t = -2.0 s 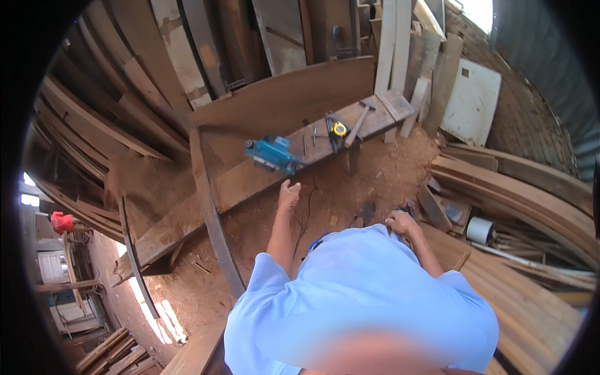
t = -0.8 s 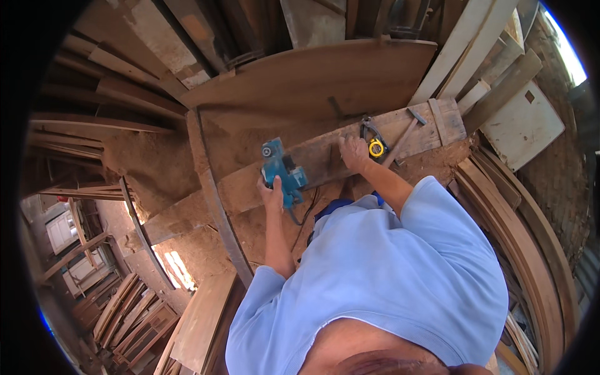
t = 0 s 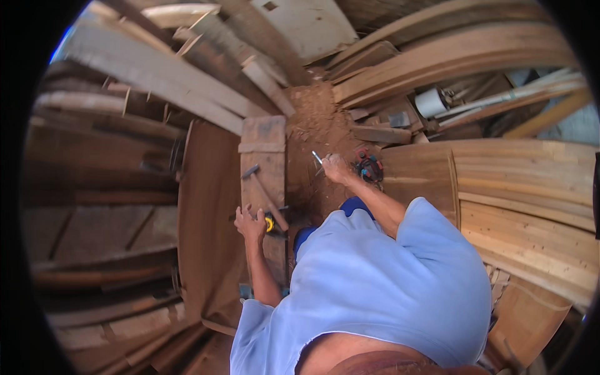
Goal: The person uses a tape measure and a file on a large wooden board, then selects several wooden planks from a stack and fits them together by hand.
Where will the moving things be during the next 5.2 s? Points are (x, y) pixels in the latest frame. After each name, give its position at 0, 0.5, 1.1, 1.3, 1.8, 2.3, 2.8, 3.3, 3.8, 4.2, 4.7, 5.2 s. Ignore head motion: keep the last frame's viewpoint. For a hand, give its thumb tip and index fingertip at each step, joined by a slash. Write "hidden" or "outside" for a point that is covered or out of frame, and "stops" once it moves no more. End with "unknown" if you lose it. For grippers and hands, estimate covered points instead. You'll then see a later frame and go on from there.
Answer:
white bucket of tools: (431, 102) (431, 102) (431, 102) (431, 102) (431, 102) (426, 106) (436, 113) (356, 145) (284, 182) (270, 180) (270, 175) (265, 172)
wooden-handled hammer: (265, 196) (265, 196) (265, 196) (265, 196) (265, 196) (265, 196) (265, 196) (265, 196) (265, 196) (265, 196) (259, 183) (247, 213)
small metal wrenches: (319, 160) (417, 137) (427, 133) (429, 132) hidden hidden hidden hidden hidden hidden hidden hidden
left hand: (261, 211)/(248, 205) (289, 163)/(276, 157) (416, 74)/(418, 52) (460, 70)/(464, 43) (468, 70)/(466, 40) (470, 69)/(466, 41) (463, 71)/(460, 44) (323, 156)/(326, 160) (274, 192)/(276, 190) (260, 197)/(263, 191) (268, 194)/(258, 187) (257, 214)/(248, 215)
right hand: (326, 160)/(327, 164) (408, 139)/(408, 139) (425, 128)/(420, 130) (430, 126)/(424, 128) (433, 113)/(425, 123) (421, 119)/(420, 120) (421, 133)/(421, 135) (369, 166)/(375, 169) (316, 169)/(324, 170) (311, 161)/(316, 163) (297, 155)/(304, 156) (288, 148)/(295, 149)

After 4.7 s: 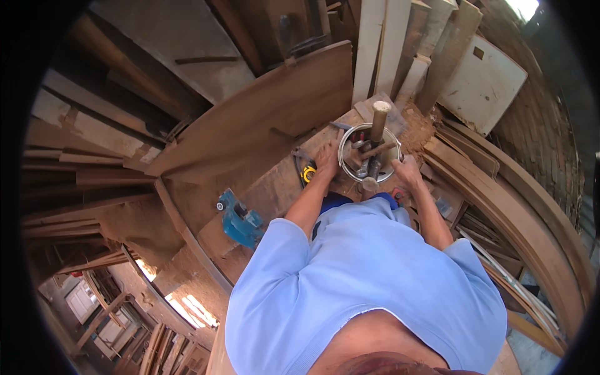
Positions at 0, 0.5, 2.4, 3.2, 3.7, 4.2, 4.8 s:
white bucket of tools: (369, 153) (368, 147) (369, 140) (368, 144) (359, 143) stops
wooden-handled hammer: (338, 137) (309, 146) (282, 190) stops
left hand: (335, 151)/(334, 139) (316, 158)/(307, 149) (362, 165)/(367, 142) (341, 157)/(332, 141) (360, 166)/(360, 139) (356, 168)/(360, 139) (370, 149)/(367, 122)
right hand: (394, 162)/(394, 167) (394, 150)/(395, 156) (384, 169)/(380, 166) (502, 239)/(470, 230) (392, 143)/(393, 136) (391, 137)/(395, 127) (374, 157)/(387, 127)

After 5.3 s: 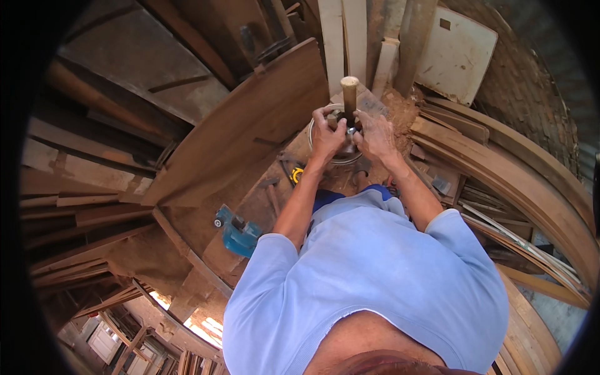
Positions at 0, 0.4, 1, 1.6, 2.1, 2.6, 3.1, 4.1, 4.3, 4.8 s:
white bucket of tools: (338, 133) (340, 132) (345, 132) (348, 130) (350, 137) (356, 147) (356, 146) (347, 140) stops
left hand: (344, 122)/(327, 110) (345, 131)/(328, 120) (307, 177)/(296, 160) (302, 175)/(292, 161) (260, 153)/(251, 156) (264, 142)/(260, 146) (266, 142)/(264, 146) (265, 144)/(261, 149) (264, 143)/(261, 147) (264, 154)/(270, 157)
right hand: (357, 134)/(359, 113) (351, 120)/(354, 115) (372, 147)/(369, 144) (363, 140)/(358, 146) (366, 146)/(365, 151) (371, 155)/(373, 151) (374, 164)/(374, 153) (365, 148)/(371, 139) (368, 149)/(374, 142) (366, 151)/(367, 145)

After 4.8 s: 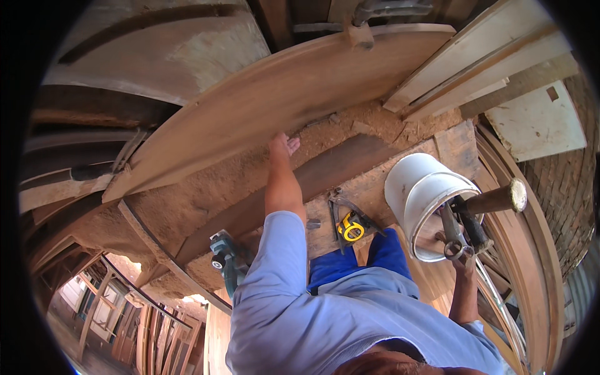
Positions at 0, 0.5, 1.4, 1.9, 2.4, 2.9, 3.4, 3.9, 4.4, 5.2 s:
white bucket of tools: (431, 204) (432, 199) (423, 189) (427, 193) (428, 200) (429, 206) (426, 197) (442, 206) (444, 217) (462, 274)
metal try square: (305, 126) (305, 163) (309, 261) (301, 239) (298, 246) (293, 258) (289, 250) stops
left hand: (280, 130)/(286, 135) (281, 141)/(291, 142) (338, 275)/(340, 270) (323, 263)/(327, 260) (314, 276)/(316, 268) (306, 287)/(307, 279) (374, 271)/(376, 271) unknown
right hand: (457, 251)/(449, 218) (449, 209)/(447, 198) (445, 155)/(433, 160) (452, 159)/(439, 162) (455, 171)/(440, 165) (452, 168)/(436, 162) (431, 160)/(423, 160) (436, 169)/(427, 172) (428, 178)/(420, 181) (429, 248)/(425, 244)

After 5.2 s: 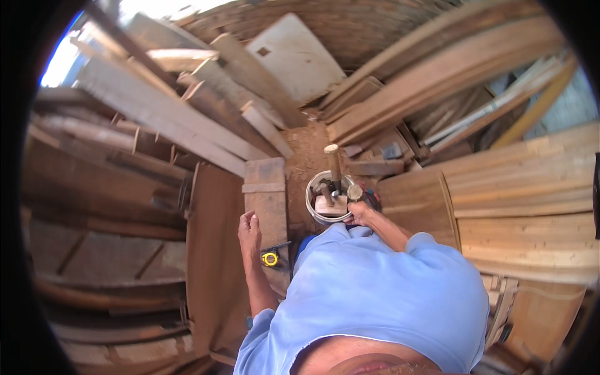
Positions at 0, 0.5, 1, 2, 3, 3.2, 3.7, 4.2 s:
white bucket of tools: (330, 197) (401, 160) (426, 132) (415, 132) (418, 129) (418, 129) hidden hidden
left hand: (255, 217)/(254, 214) (276, 211)/(262, 212) (276, 219)/(256, 221) (271, 221)/(254, 228) (286, 210)/(266, 215) (291, 204)/(273, 207) (268, 232)/(259, 231) (243, 245)/(238, 248)
right hand: (346, 207)/(341, 210) (400, 181)/(394, 182) (427, 150)/(422, 149) (422, 144)/(420, 148) (364, 200)/(366, 204) (366, 178)/(368, 181) (318, 167)/(318, 168) (212, 173)/(212, 167)

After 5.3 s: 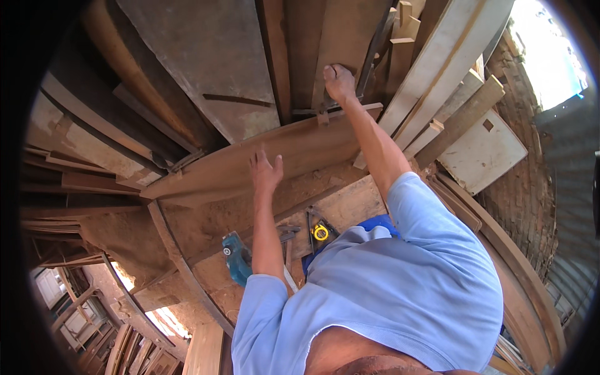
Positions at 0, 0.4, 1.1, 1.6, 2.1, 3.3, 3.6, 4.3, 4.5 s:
long pale wooden plank: (454, 73) (454, 73) (454, 73) (454, 73) (454, 73) (447, 78) (478, 97) (468, 89) (468, 89)
left hand: (277, 157)/(260, 144) (221, 135)/(190, 141) (165, 112)/(161, 117) (164, 114)/(157, 121) (156, 116)/(159, 121) (160, 136)/(158, 140) (222, 174)/(217, 177) (292, 196)/(289, 197) (297, 192)/(294, 194)
right hand: (326, 68)/(329, 71) (328, 72)/(329, 77) (337, 67)/(334, 75) (325, 70)/(332, 77) (326, 75)/(331, 81) (457, 67)/(454, 68) (490, 87)/(481, 88) (452, 41)/(467, 38) (449, 22)/(454, 23)

